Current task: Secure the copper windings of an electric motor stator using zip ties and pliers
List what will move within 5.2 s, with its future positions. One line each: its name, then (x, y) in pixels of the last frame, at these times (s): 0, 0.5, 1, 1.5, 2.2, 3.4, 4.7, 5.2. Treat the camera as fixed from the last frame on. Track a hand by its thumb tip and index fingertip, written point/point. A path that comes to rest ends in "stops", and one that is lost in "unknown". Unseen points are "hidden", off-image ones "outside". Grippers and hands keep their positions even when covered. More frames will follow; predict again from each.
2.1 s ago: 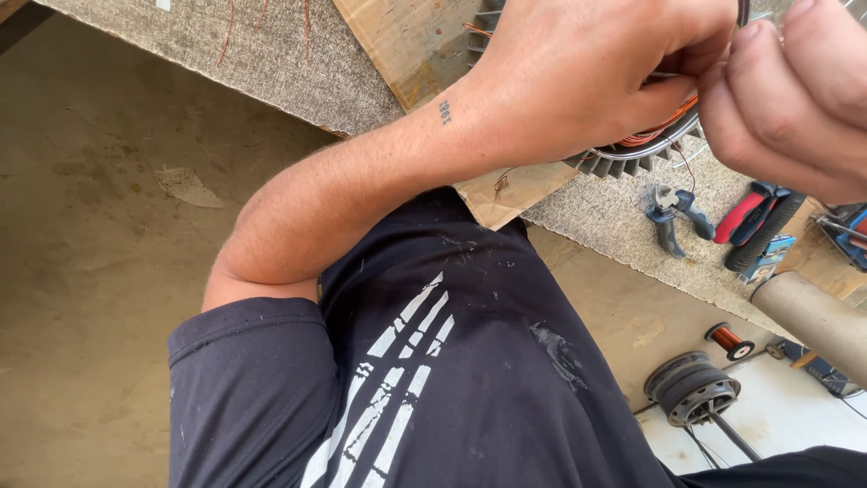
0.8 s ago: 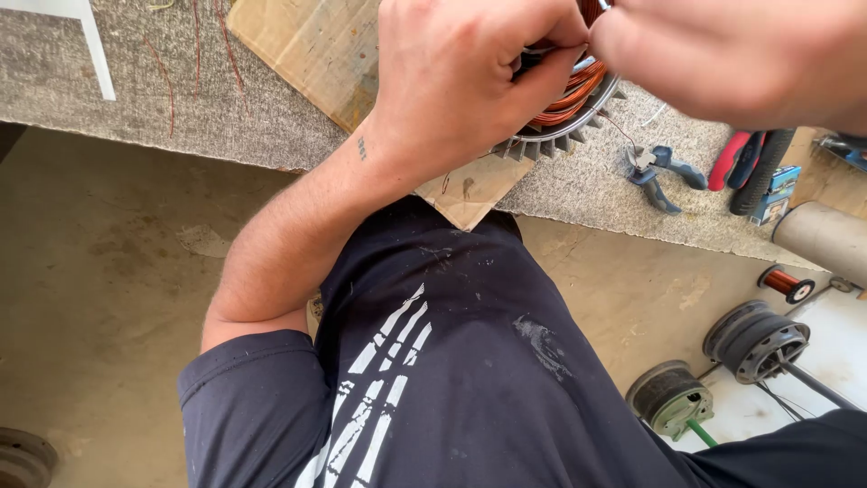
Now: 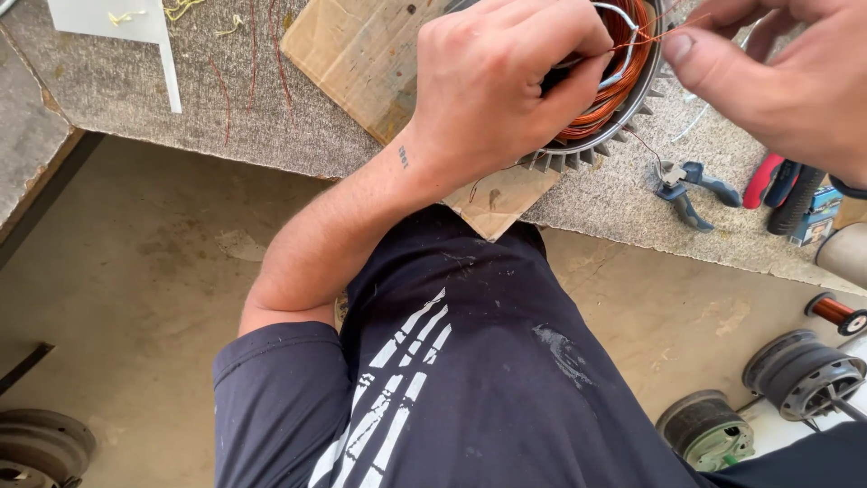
left hand: (592, 37)/(583, 61) (586, 57)/(585, 80) (594, 67)/(573, 80) (599, 62)/(578, 78) (600, 57)/(586, 77) (603, 61)/(597, 86) (604, 75)/(600, 97) (606, 76)/(598, 97)
right hand: (674, 35)/(683, 22) (707, 64)/(709, 77) (633, 84)/(631, 58) (627, 80)/(650, 41) (660, 80)/(661, 45) (616, 98)/(652, 82) (656, 104)/(641, 137) (665, 94)/(663, 119)

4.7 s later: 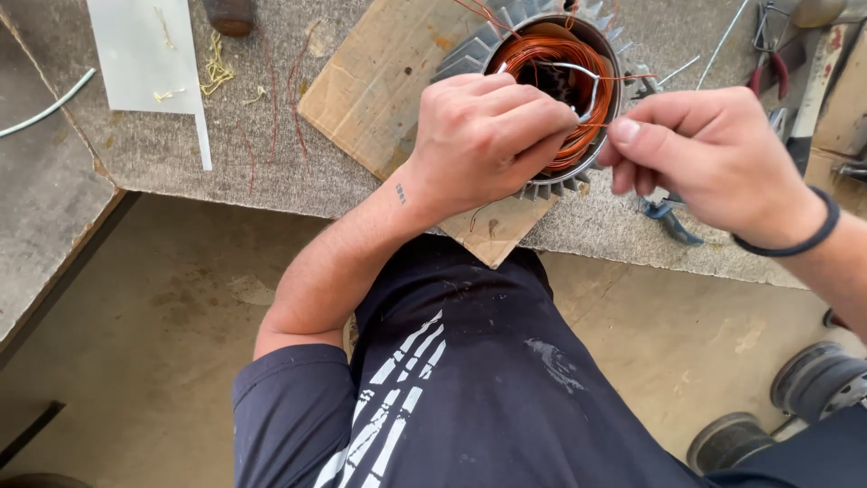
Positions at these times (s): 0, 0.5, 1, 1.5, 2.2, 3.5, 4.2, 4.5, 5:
finned motor stator with copper windings: (549, 95) (549, 95) (549, 95) (549, 95) (549, 95) (549, 95) (548, 102) (560, 96) (561, 53)
left hand: (563, 110)/(563, 127) (565, 110)/(561, 127) (561, 112)/(561, 128) (565, 114)/(564, 131) (581, 120)/(574, 129) (558, 150)/(557, 153) (550, 132)/(542, 134) (531, 129)/(528, 133) (545, 131)/(531, 117)
right hand: (616, 128)/(608, 157) (622, 119)/(624, 140) (611, 127)/(636, 101) (601, 149)/(641, 89) (646, 136)/(650, 110) (564, 167)/(570, 140) (590, 131)/(567, 120) (589, 136)/(590, 130) (592, 115)/(581, 130)

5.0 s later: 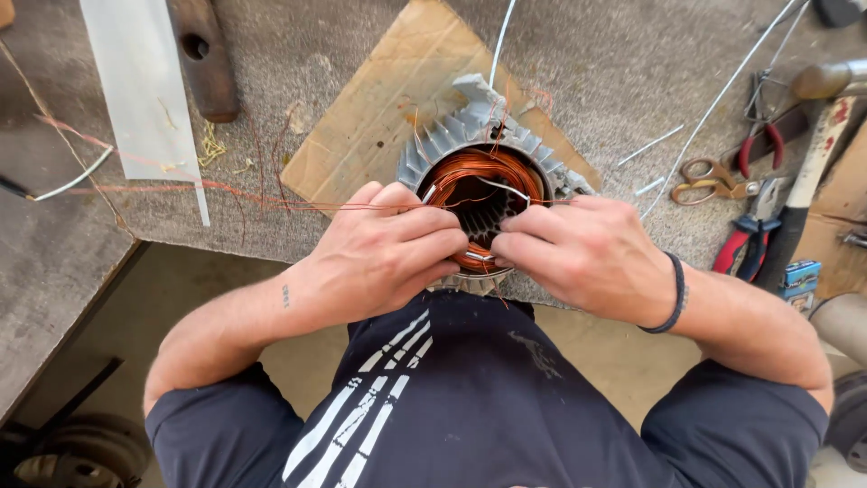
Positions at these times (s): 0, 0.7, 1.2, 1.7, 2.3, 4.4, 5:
finned motor stator with copper windings: (480, 197) (485, 215) (489, 212) (512, 181) (514, 262) stops
stained square cardboard sheet: (427, 149) (427, 149) (450, 166) (484, 181) (484, 287) stops
left hand: (463, 260)/(456, 243) (415, 149)/(442, 125) (399, 208)/(432, 151) (485, 300)/(428, 225) (441, 380)/(453, 367) (780, 419)/(746, 415) unknown
right hand: (510, 245)/(507, 250) (531, 300)/(553, 276) (474, 300)/(542, 219) (556, 232)/(553, 129) (564, 320)/(581, 294) outside (656, 419)/(635, 323)

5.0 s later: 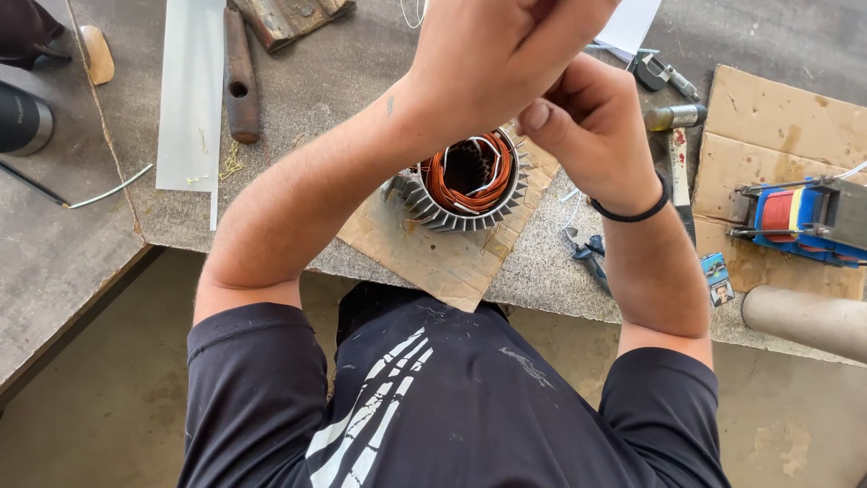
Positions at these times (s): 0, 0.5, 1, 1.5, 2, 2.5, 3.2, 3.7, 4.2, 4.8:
right hand: (529, 111)/(521, 106) (724, 74)/(748, 46) (740, 106)/(725, 119) (513, 194)/(514, 179) (491, 176)/(493, 168) (488, 176)/(494, 169) (503, 183)/(489, 173) (499, 193)/(484, 176) (491, 184)/(499, 177) (494, 177)/(494, 173)

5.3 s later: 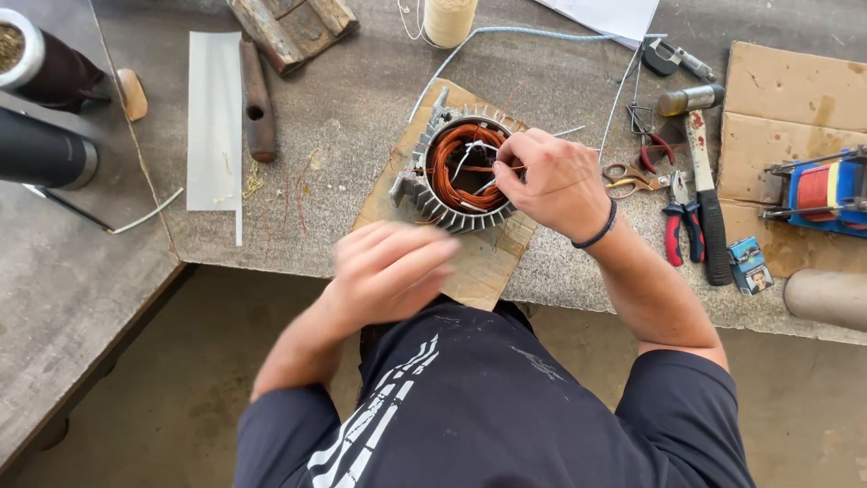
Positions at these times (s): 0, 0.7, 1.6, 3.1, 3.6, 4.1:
left hand: (433, 271)/(446, 261) (461, 135)/(456, 144) (456, 160)/(451, 152) (390, 151)/(403, 146) (204, 69)/(258, 103) (68, 184)/(79, 169)
right hand: (495, 165)/(509, 169) (497, 171)/(487, 156) (484, 175)/(481, 161) (731, 168)/(742, 151) (672, 156)/(640, 180) unknown

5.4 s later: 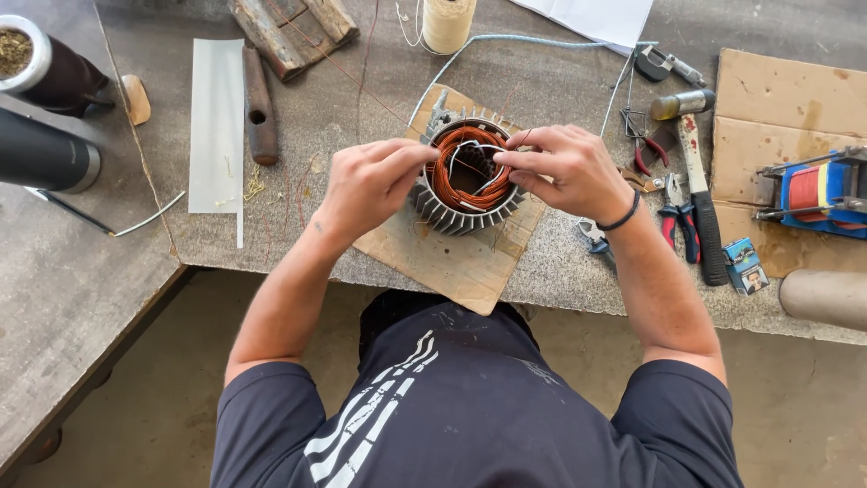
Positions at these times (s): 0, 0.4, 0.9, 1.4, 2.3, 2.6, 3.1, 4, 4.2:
short white insulation sleeve: (563, 134) (563, 134) (563, 134) (563, 134) (557, 140) (587, 102) (600, 175) (590, 233) (568, 221)
left hand: (421, 160)/(437, 154) (385, 178)/(414, 176) (33, 171)/(63, 139) (236, 170)/(243, 161) (187, 148)/(237, 138) (220, 141)/(242, 141) (452, 217)/(485, 190) (473, 272)/(508, 262) (481, 269)/(490, 226)
right hand: (509, 173)/(499, 160) (492, 193)/(495, 189) (674, 37)/(667, 71) (826, 94)/(795, 143) (568, 137)/(572, 137) (609, 109)/(605, 115) (544, 205)/(558, 173) (522, 278)/(531, 229) (497, 268)/(506, 222)

